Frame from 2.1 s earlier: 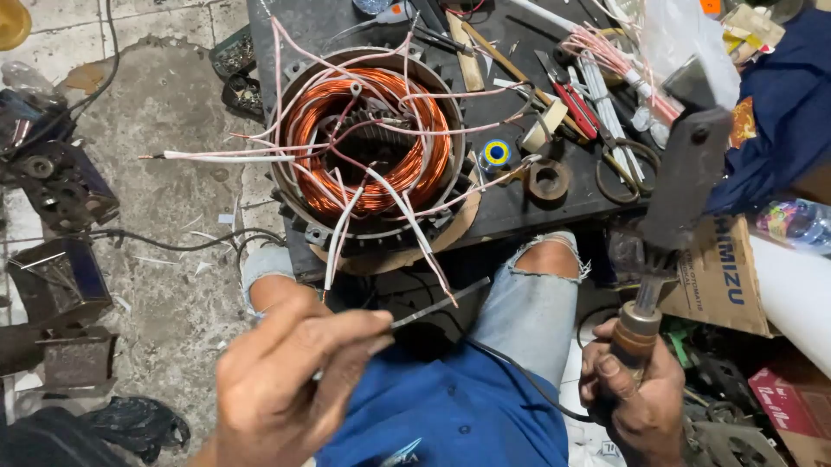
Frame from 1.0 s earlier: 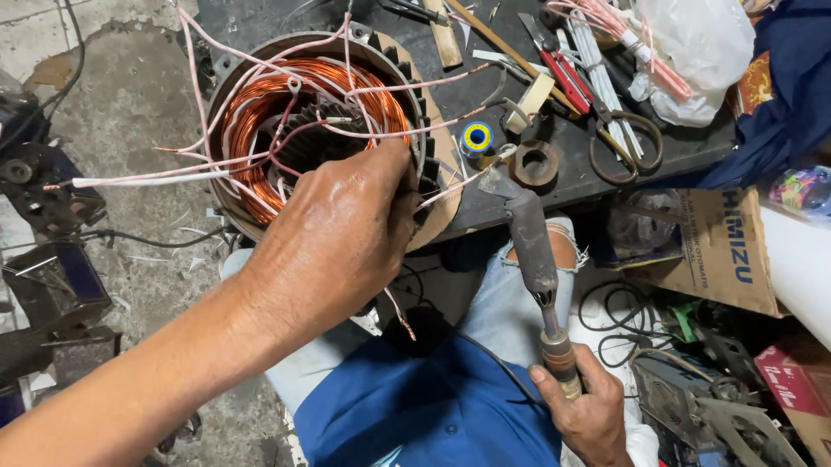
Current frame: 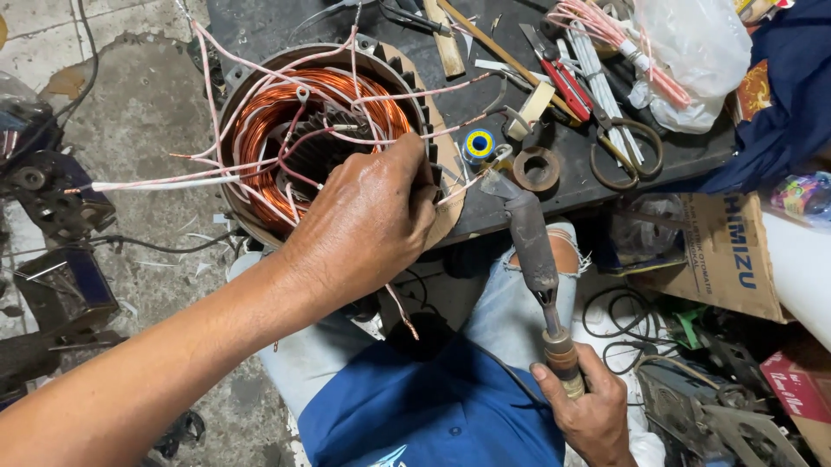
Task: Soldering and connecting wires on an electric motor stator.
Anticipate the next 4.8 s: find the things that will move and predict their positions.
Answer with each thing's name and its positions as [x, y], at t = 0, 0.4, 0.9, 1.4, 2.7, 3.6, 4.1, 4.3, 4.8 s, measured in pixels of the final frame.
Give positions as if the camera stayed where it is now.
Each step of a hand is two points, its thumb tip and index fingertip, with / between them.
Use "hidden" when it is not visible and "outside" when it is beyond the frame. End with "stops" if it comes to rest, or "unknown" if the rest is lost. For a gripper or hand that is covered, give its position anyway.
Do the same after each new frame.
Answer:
left hand: [411, 193]/[409, 193] [413, 200]/[407, 198] [412, 205]/[409, 201] [412, 206]/[412, 204] [419, 200]/[414, 203] [426, 200]/[416, 201] [424, 199]/[419, 201] [422, 198]/[418, 203] [430, 195]/[422, 194]

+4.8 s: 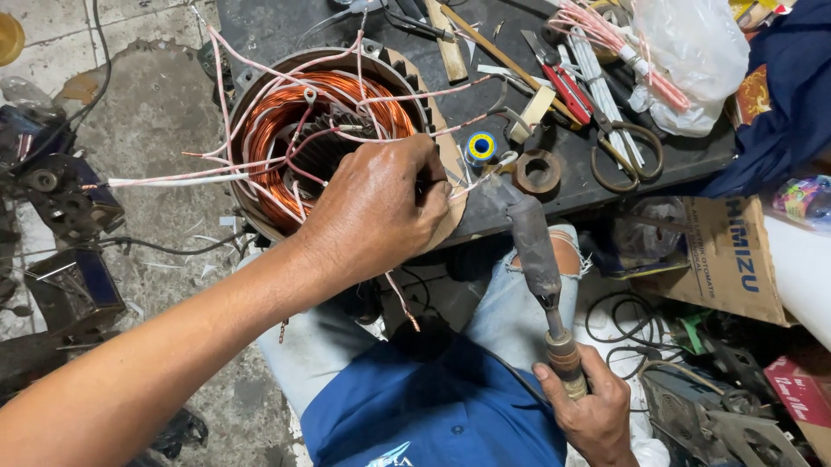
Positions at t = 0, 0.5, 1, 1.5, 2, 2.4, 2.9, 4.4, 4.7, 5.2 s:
thin gray solder stick: [454, 178] [459, 180] [462, 181] [465, 183] [466, 182] [467, 178] [474, 177] [490, 171] [492, 171] hidden
left hand: [431, 191]/[423, 190] [434, 189]/[427, 192] [439, 190]/[437, 191] [442, 188]/[439, 192] [440, 189]/[438, 190] [438, 180]/[445, 178] [459, 183]/[451, 171] [449, 177]/[463, 175] [451, 174]/[464, 175] [456, 171]/[467, 173]

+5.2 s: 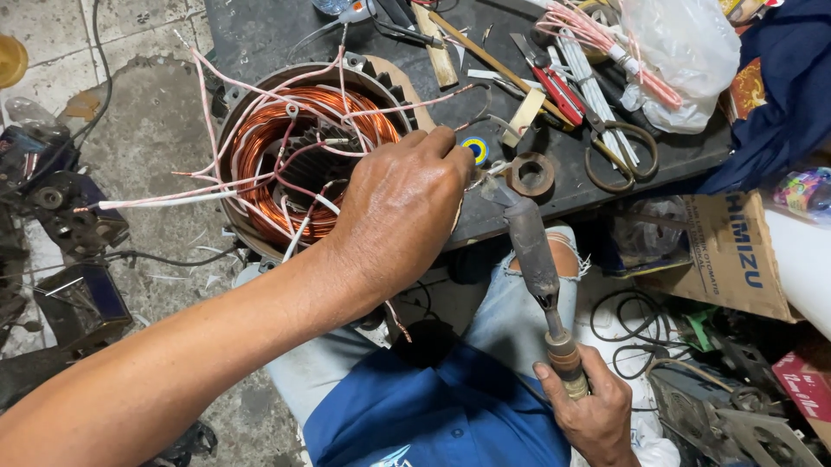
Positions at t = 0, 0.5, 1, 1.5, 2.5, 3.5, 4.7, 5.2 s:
large soldering iron with wooden handle: [545, 293] [541, 293] [540, 293] [539, 294] [577, 214] [570, 289] [545, 298] [546, 298]
thin gray solder stick: hidden hidden hidden hidden hidden [416, 197] [443, 180] [443, 181]
left hand: [436, 180]/[446, 182] [436, 182]/[446, 181] [430, 187]/[446, 185] [433, 189]/[441, 191] [467, 366]/[456, 391] [384, 209]/[380, 209] [421, 186]/[408, 187] [418, 187]/[406, 188]
right hand: [541, 368]/[561, 356] [540, 369]/[561, 354] [538, 369]/[561, 353] [538, 371]/[560, 356] [514, 362]/[528, 324] [561, 383]/[575, 384] [550, 385]/[572, 365] [549, 384]/[571, 364]

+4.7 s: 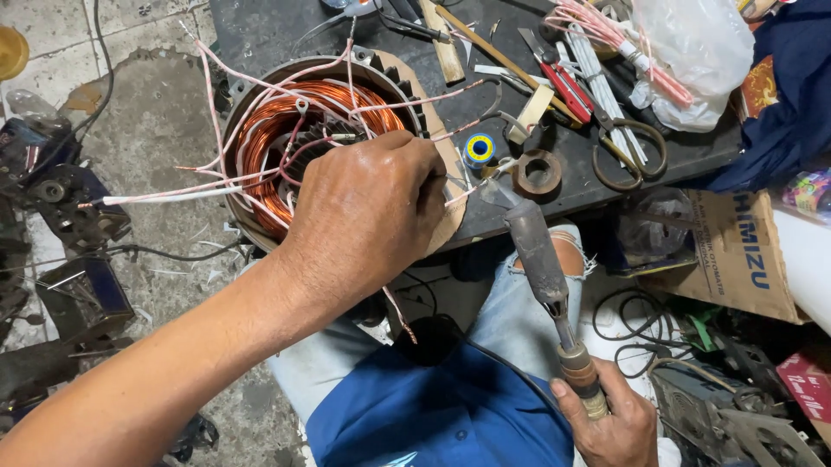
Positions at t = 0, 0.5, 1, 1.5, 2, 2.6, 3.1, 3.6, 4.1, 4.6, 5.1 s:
left hand: [433, 186]/[420, 186] [431, 187]/[418, 187] [433, 185]/[421, 188] [438, 184]/[428, 185] [448, 175]/[432, 176] [444, 181]/[431, 181] [440, 186]/[425, 186] [443, 184]/[427, 185] [434, 174]/[420, 174] [423, 176]/[421, 169] [418, 183]/[418, 182]
right hand: [557, 386]/[579, 366] [556, 385]/[579, 365] [557, 384]/[581, 366] [558, 384]/[580, 365] [557, 384]/[580, 365] [556, 384]/[581, 364] [555, 384]/[578, 364] [556, 383]/[578, 363] [579, 391]/[570, 384] [583, 391]/[556, 370] [579, 389]/[547, 368]

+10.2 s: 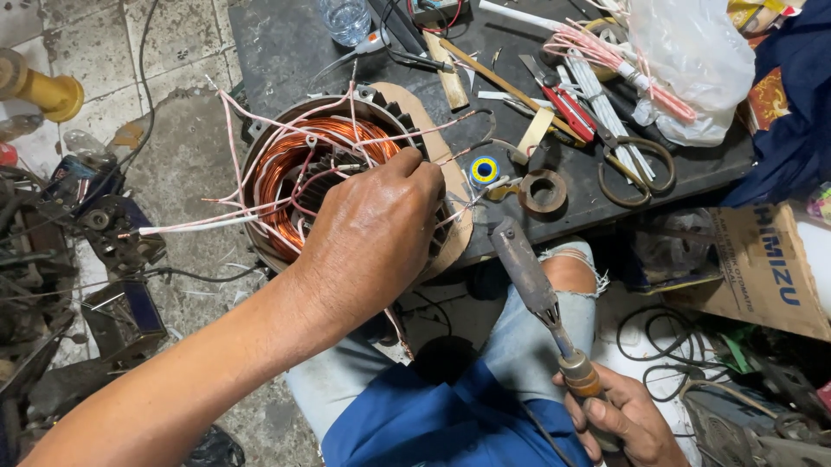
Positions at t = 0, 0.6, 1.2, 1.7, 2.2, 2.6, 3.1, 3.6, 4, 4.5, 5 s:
thin gray solder stick: [453, 198] [457, 200] [461, 200] [463, 201] [465, 201] [462, 203] [462, 206] [458, 203] [443, 205] [435, 208] [444, 203]
left hand: [405, 214]/[414, 207] [416, 204]/[421, 205] [422, 212]/[430, 202] [425, 209]/[440, 197] [427, 210]/[438, 202] [429, 215]/[434, 205] [442, 218]/[436, 207] [429, 222]/[431, 209] [386, 211]/[411, 205] [398, 201]/[419, 201] [408, 200]/[426, 200]

